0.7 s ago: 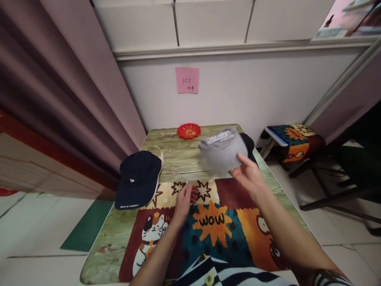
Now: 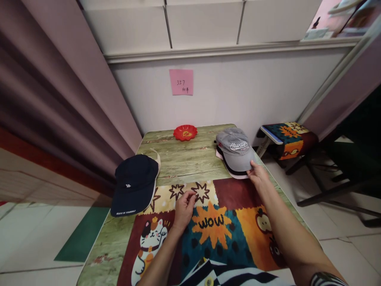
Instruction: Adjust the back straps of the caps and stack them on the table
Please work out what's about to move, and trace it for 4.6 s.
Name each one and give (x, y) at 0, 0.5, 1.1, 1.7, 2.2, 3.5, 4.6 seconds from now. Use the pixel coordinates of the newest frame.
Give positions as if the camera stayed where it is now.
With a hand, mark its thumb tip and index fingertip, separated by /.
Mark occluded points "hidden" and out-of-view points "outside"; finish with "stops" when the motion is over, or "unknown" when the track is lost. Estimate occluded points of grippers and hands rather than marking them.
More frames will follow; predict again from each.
navy cap with small white logo: (134, 184) (134, 184) (134, 184) (134, 184) (134, 184) (141, 184) (179, 180)
left hand: (195, 196)/(197, 196) (195, 196)/(196, 196) (196, 196)/(197, 196) (197, 198)/(197, 198) (197, 199)/(198, 198) (134, 174)/(126, 175) (164, 166)/(163, 169)
right hand: (249, 161)/(252, 160) (252, 161)/(260, 159) (230, 159)/(248, 153) (230, 161)/(248, 155) (230, 161)/(251, 154) (196, 186)/(195, 186) (204, 180)/(191, 178)

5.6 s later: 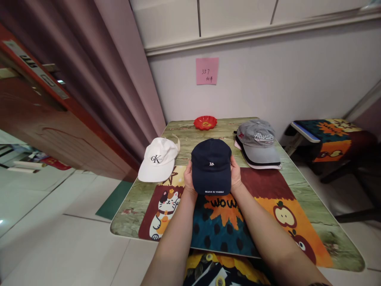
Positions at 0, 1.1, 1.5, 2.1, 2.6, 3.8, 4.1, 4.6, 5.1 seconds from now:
navy cap with small white logo: (211, 165) (211, 166) (211, 165) (210, 156) (213, 155) (207, 163) stops
left hand: (190, 159)/(203, 157) (189, 157)/(203, 157) (196, 167)/(195, 160) (193, 161)/(188, 153) (192, 160)/(187, 153) (198, 170)/(200, 162) (204, 165)/(208, 160) (206, 162)/(206, 160) (207, 166)/(205, 163)
right hand: (232, 155)/(215, 155) (227, 158)/(221, 155) (226, 160)/(227, 153) (228, 155)/(228, 150) (231, 156)/(231, 151) (222, 166)/(213, 160) (217, 163)/(212, 159) (211, 164)/(207, 160) (214, 162)/(214, 162)

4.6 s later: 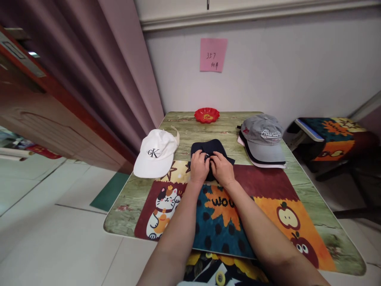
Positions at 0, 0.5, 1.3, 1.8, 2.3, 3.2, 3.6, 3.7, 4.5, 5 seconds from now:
right hand: (212, 161)/(208, 157) (216, 158)/(215, 159) (214, 157)/(214, 158) (225, 152)/(221, 147) (219, 155)/(218, 165) (216, 156)/(214, 156) (218, 155)/(218, 156) (217, 156)/(216, 157) (213, 158)/(213, 161) (213, 160)/(213, 162)

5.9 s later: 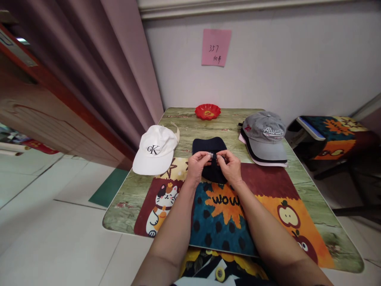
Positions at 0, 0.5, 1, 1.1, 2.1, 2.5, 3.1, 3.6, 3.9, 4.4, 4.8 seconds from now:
left hand: (211, 155)/(210, 155) (210, 154)/(208, 155) (212, 155)/(210, 155) (212, 156)/(210, 155) (205, 153)/(201, 154) (206, 155)/(203, 156) (208, 154)/(204, 155) (210, 154)/(208, 156) (212, 156)/(209, 157) (213, 157)/(211, 157) (215, 159)/(213, 159)
right hand: (218, 156)/(217, 157) (219, 156)/(216, 154) (217, 157)/(215, 156) (217, 158)/(214, 156) (224, 154)/(224, 156) (228, 152)/(224, 156) (217, 160)/(219, 160) (224, 156)/(218, 156) (219, 156)/(219, 157) (219, 157)/(219, 159) (216, 158)/(217, 160)

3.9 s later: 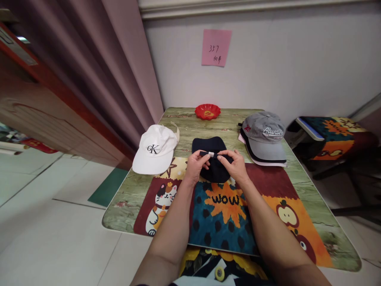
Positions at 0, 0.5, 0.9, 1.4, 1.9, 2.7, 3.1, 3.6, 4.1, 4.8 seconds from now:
navy cap with small white logo: (211, 158) (211, 158) (211, 158) (211, 158) (211, 158) (211, 159) (213, 160) (216, 162) (219, 163) (219, 166)
left hand: (211, 156)/(209, 156) (213, 156)/(210, 157) (215, 159)/(212, 158) (215, 160)/(215, 152) (215, 161)/(211, 161) (199, 150)/(200, 150) (188, 159)/(196, 150) (193, 153)/(195, 151) (192, 150)/(193, 147) (196, 148)/(206, 151)
right hand: (219, 156)/(218, 157) (218, 156)/(218, 158) (216, 158)/(216, 159) (215, 159)/(215, 160) (215, 159)/(215, 160) (224, 155)/(222, 159) (238, 158)/(230, 147) (231, 156)/(230, 153) (242, 152)/(237, 150) (243, 149)/(234, 148)

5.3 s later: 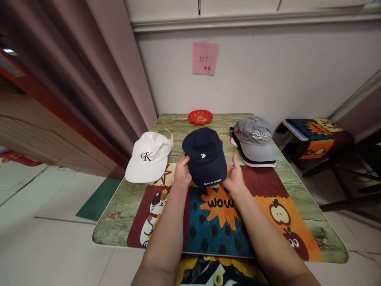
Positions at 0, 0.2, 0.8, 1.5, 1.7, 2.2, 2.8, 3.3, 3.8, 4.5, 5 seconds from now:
navy cap with small white logo: (204, 156) (203, 155) (255, 132) (253, 135) (251, 133) (252, 136) stops
white CK cap: (148, 156) (148, 156) (148, 156) (148, 156) (148, 156) (148, 156) (148, 156) (149, 156) (149, 156) (194, 146) (209, 156)
left hand: (191, 156)/(190, 156) (190, 154)/(189, 155) (193, 158)/(194, 159) (192, 159)/(195, 159) (193, 159)/(195, 159) (193, 157)/(193, 159) (160, 154)/(147, 150) (144, 156)/(144, 154) (141, 156)/(143, 156) (178, 146)/(180, 148) (188, 148)/(194, 153)
right hand: (232, 154)/(218, 156) (220, 164)/(220, 160) (271, 142)/(273, 140) (262, 141)/(279, 137) (249, 142)/(268, 137) (247, 144)/(266, 136) (209, 157)/(209, 154) (207, 158)/(207, 156) (206, 158)/(205, 156) (220, 146)/(202, 146) (228, 145)/(214, 142)

